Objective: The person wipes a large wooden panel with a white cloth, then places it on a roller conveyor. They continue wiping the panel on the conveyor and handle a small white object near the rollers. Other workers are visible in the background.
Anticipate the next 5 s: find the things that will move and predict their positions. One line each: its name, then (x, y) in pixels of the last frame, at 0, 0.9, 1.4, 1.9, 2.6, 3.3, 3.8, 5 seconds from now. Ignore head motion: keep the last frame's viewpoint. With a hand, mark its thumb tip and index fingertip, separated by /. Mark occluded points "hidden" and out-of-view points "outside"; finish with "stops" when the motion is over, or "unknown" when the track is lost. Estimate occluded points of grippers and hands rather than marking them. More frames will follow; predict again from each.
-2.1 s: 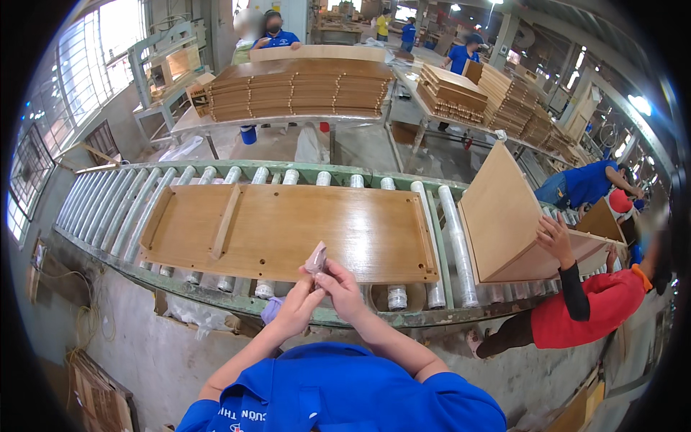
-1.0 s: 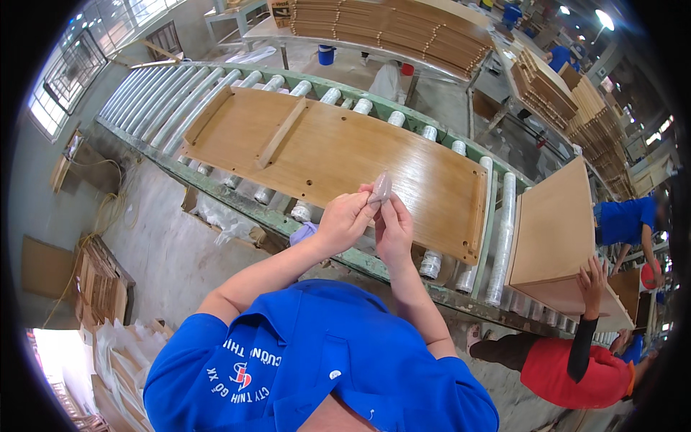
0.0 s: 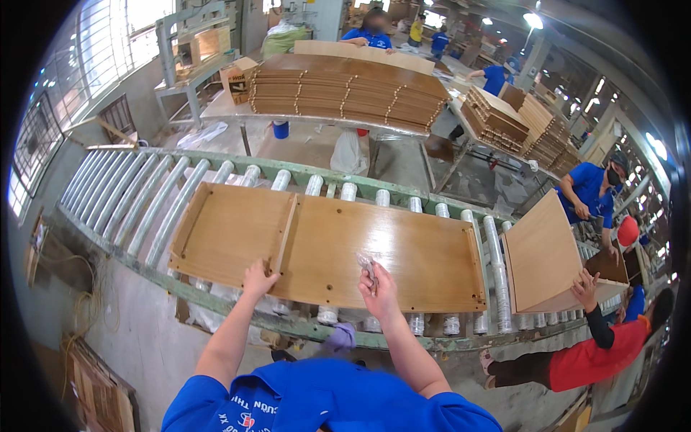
small folded whitish sanding cloth: (367, 267) (424, 259) (471, 251) (462, 235) (459, 225) (461, 234) (466, 257) (471, 290)
left hand: (276, 274)/(266, 265) (279, 277)/(269, 273) (279, 274)/(270, 250) (323, 295)/(304, 269) unknown
right hand: (375, 267)/(371, 264) (428, 262)/(425, 255) (475, 253)/(473, 248) (467, 233)/(465, 232) (463, 223)/(462, 225) (466, 232)/(465, 233) (470, 256)/(468, 257) (475, 290)/(473, 291)

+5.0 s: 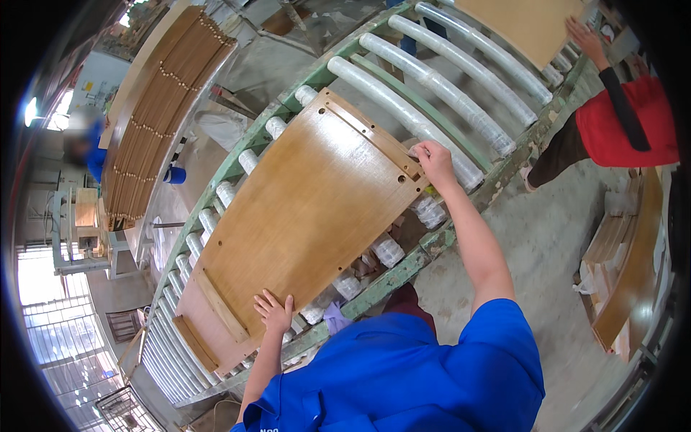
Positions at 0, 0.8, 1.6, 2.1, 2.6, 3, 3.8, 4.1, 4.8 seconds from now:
small folded whitish sanding cloth: (415, 151) (432, 170) (362, 106) (336, 96) (362, 116) (395, 144) (409, 179) (310, 210) (209, 257)
right hand: (418, 147)/(418, 148) (438, 166)/(439, 166) (360, 104)/(361, 100) (337, 96)/(339, 92) (362, 113)/(364, 114) (399, 141)/(399, 143) (411, 176)/(403, 171) (315, 209)/(310, 203) (209, 255)/(210, 250)

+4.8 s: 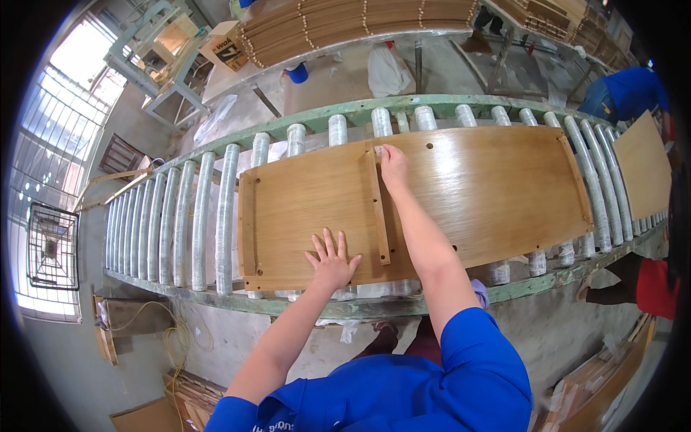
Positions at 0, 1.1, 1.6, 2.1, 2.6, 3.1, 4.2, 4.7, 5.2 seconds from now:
small folded whitish sanding cloth: (379, 150) (394, 254) (407, 200) (381, 152) (384, 151) (390, 188) (402, 249) (402, 273) (406, 234)
right hand: (385, 147)/(385, 144) (396, 259)/(397, 258) (403, 201)/(404, 199) (381, 146)/(384, 149) (384, 147)/(387, 150) (390, 183)/(393, 186) (404, 245)/(407, 248) (404, 269)/(408, 268) (406, 229)/(400, 225)

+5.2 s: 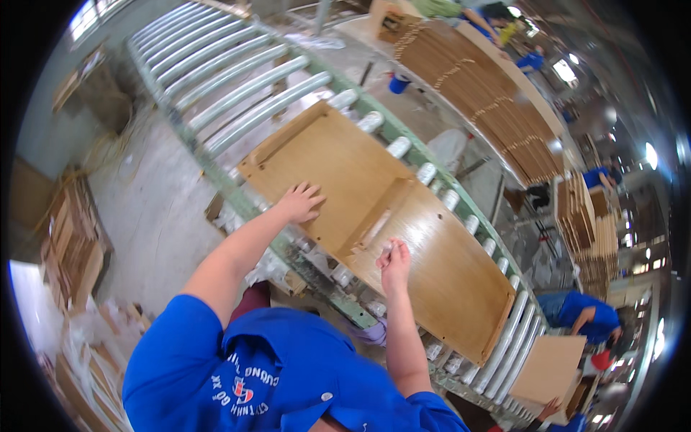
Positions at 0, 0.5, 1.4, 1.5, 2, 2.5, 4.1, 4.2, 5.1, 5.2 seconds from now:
small folded whitish sanding cloth: (389, 247) (290, 145) (288, 134) (296, 129) (327, 111) (333, 105) (295, 130) (295, 131) (251, 166) (250, 167)
right hand: (393, 244)/(391, 239) (295, 144)/(292, 142) (287, 131)/(293, 132) (295, 125)/(301, 125) (325, 107)/(329, 106) (331, 102)/(335, 103) (293, 127)/(298, 129) (293, 127)/(297, 129) (253, 161)/(256, 161) (252, 163)/(256, 162)

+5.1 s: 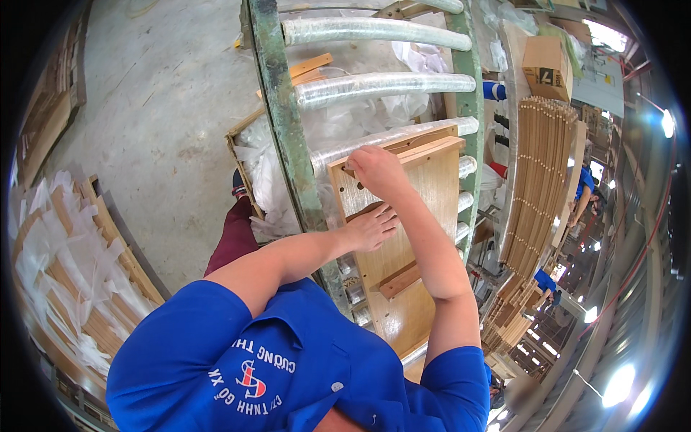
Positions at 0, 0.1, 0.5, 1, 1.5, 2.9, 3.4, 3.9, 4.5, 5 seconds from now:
small folded whitish sanding cloth: (348, 165) (346, 164) (351, 172) (362, 195) (344, 176) (353, 216) (365, 272) (366, 276) (375, 313) (376, 319)
left hand: (384, 242)/(397, 226) (384, 242)/(395, 226) (381, 242)/(386, 232) (286, 262)/(298, 260) (166, 238)/(163, 230) (186, 195)/(183, 191) (203, 195)/(199, 189) (207, 200)/(202, 194) (231, 220)/(225, 214) (239, 230)/(232, 223)
right hand: (355, 162)/(358, 163) (352, 162)/(356, 164) (356, 174)/(356, 173) (365, 199)/(366, 188) (344, 176)/(348, 170) (355, 218)/(354, 215) (366, 273)/(367, 272) (368, 279)/(367, 279) (378, 315)/(378, 314) (378, 321)/(377, 321)

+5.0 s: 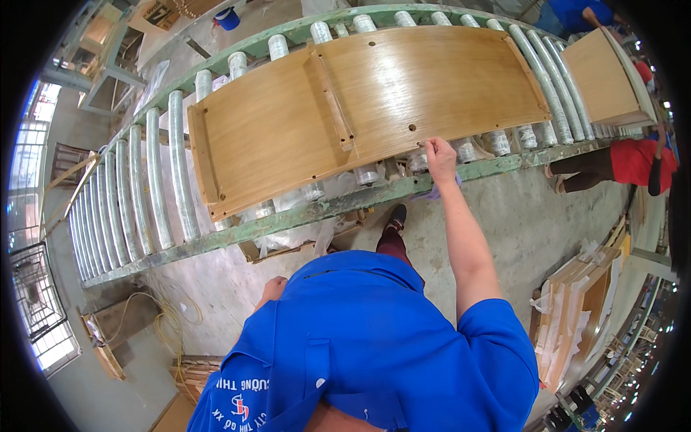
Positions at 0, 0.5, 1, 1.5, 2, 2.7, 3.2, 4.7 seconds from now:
small folded whitish sanding cloth: (425, 144) (426, 137) (423, 143) (450, 139) (495, 129) (508, 124) (534, 121) (544, 119)
left hand: (288, 278)/(289, 279) (296, 270)/(297, 270) (300, 268)/(299, 268) (311, 261)/(308, 262) (334, 258)/(327, 260) (348, 252)/(338, 255) unknown
right hand: (428, 142)/(430, 142) (427, 139)/(427, 136) (426, 141)/(427, 139) (453, 136)/(454, 136) (497, 125)/(497, 126) (512, 122)/(511, 123) (537, 117)/(537, 120) (548, 117)/(547, 118)

